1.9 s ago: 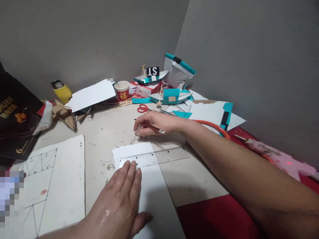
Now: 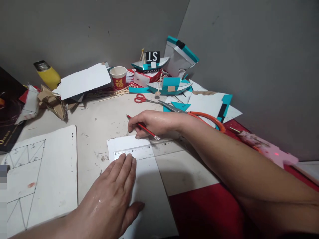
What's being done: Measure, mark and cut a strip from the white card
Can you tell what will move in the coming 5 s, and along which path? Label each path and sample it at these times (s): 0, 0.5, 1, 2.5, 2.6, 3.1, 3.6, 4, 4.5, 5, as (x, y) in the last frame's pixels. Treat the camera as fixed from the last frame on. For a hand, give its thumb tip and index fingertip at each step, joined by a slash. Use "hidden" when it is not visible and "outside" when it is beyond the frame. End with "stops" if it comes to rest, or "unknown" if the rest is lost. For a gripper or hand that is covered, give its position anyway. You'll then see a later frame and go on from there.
left hand: (138, 200)/(137, 163) (138, 199)/(138, 162) (132, 199)/(139, 164) (139, 208)/(137, 166) (140, 209)/(137, 165) (144, 210)/(139, 163) (141, 210)/(137, 164) stops

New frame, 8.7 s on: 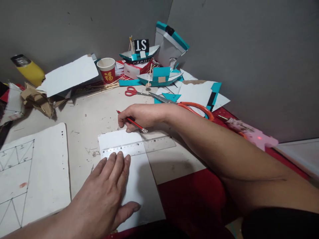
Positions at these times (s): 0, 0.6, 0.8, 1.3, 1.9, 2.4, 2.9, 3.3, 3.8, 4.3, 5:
clear plastic ruler: (140, 147) (139, 148) (139, 148) (140, 151) (138, 152) (137, 153) (137, 153) (134, 152) (131, 150) stops
red and black pencil: (132, 121) (133, 122) (133, 122) (133, 124) (133, 125) (133, 125) (136, 125) (136, 138) (133, 136) (133, 138) (130, 145)
left hand: (136, 203)/(129, 160) (137, 204)/(130, 160) (138, 202)/(131, 160) (141, 210)/(129, 161) (141, 210)/(129, 161) (141, 210)/(128, 161) (140, 209)/(125, 161) (136, 207)/(121, 160) (134, 194)/(121, 158) (135, 195)/(121, 157) (131, 186)/(118, 154)
right hand: (130, 131)/(124, 130) (130, 131)/(123, 131) (130, 132)/(123, 131) (125, 134)/(123, 133) (122, 137)/(123, 134) (123, 136)/(123, 134) (129, 141)/(129, 134) (138, 144)/(133, 140) (138, 148)/(133, 138) (139, 148)/(133, 140) (136, 151)/(128, 148)

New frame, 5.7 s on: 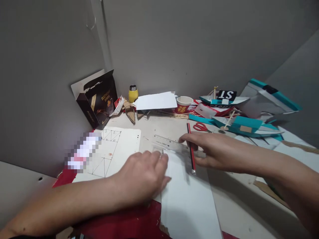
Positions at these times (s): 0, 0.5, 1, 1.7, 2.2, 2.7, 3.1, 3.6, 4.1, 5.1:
clear plastic ruler: (180, 147) (122, 135) (118, 137) (118, 137) (120, 136) (120, 135) (129, 133) (202, 167) (200, 170) (200, 172)
red and black pencil: (191, 147) (131, 132) (122, 133) (123, 131) (132, 129) (127, 134) (142, 131) (230, 173) (227, 176) (231, 181)
left hand: (166, 178)/(165, 157) (153, 183)/(148, 166) (150, 182)/(144, 158) (150, 183)/(144, 160) (150, 184)/(144, 159) (150, 183)/(143, 159) (145, 179)/(142, 159) (167, 188)/(165, 160) (191, 219)/(197, 180) (189, 221)/(198, 184)
right hand: (194, 155)/(181, 146) (133, 138)/(128, 132) (123, 137)/(120, 132) (123, 135)/(120, 130) (132, 126)/(130, 125) (129, 137)/(124, 135) (143, 136)/(137, 129) (231, 184)/(216, 169) (232, 186)/(219, 177) (232, 188)/(221, 181)

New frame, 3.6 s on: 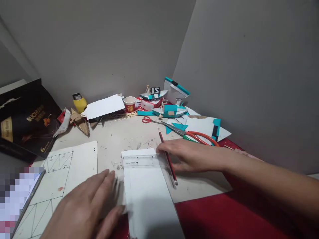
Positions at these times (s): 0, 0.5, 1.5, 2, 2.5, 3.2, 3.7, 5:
clear plastic ruler: (151, 161) (152, 163) (153, 165) (153, 165) (154, 167) (154, 170) (154, 172) (156, 180)
red and black pencil: (168, 157) (168, 160) (172, 162) (173, 163) (173, 164) (175, 168) (176, 171) (180, 179)
left hand: (120, 208)/(115, 175) (156, 215)/(152, 174) (155, 219)/(154, 177) (162, 220)/(154, 179) (161, 218)/(155, 181) (162, 214)/(155, 185) (161, 207)/(155, 185) (162, 216)/(158, 194)
right hand: (170, 166)/(160, 158) (173, 166)/(164, 163) (173, 167)/(166, 165) (174, 169)/(167, 166) (175, 170)/(167, 167) (179, 172)/(170, 171) (180, 173)/(170, 173) (184, 185)/(173, 184)

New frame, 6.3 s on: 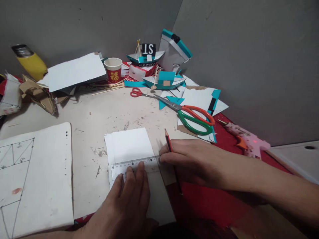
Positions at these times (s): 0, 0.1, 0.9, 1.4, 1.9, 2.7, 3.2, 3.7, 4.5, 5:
red and black pencil: (173, 161) (173, 161) (181, 127) (178, 129) (180, 132) (178, 134) (178, 134) (179, 134) (179, 134) (188, 131)
right hand: (178, 168)/(164, 167) (178, 167)/(164, 167) (158, 139)/(159, 142) (156, 138)/(157, 139) (155, 141)/(162, 149) (152, 146)/(160, 153) (152, 145)/(160, 153) (152, 146)/(159, 154) (153, 146)/(159, 154) (152, 149)/(153, 148)

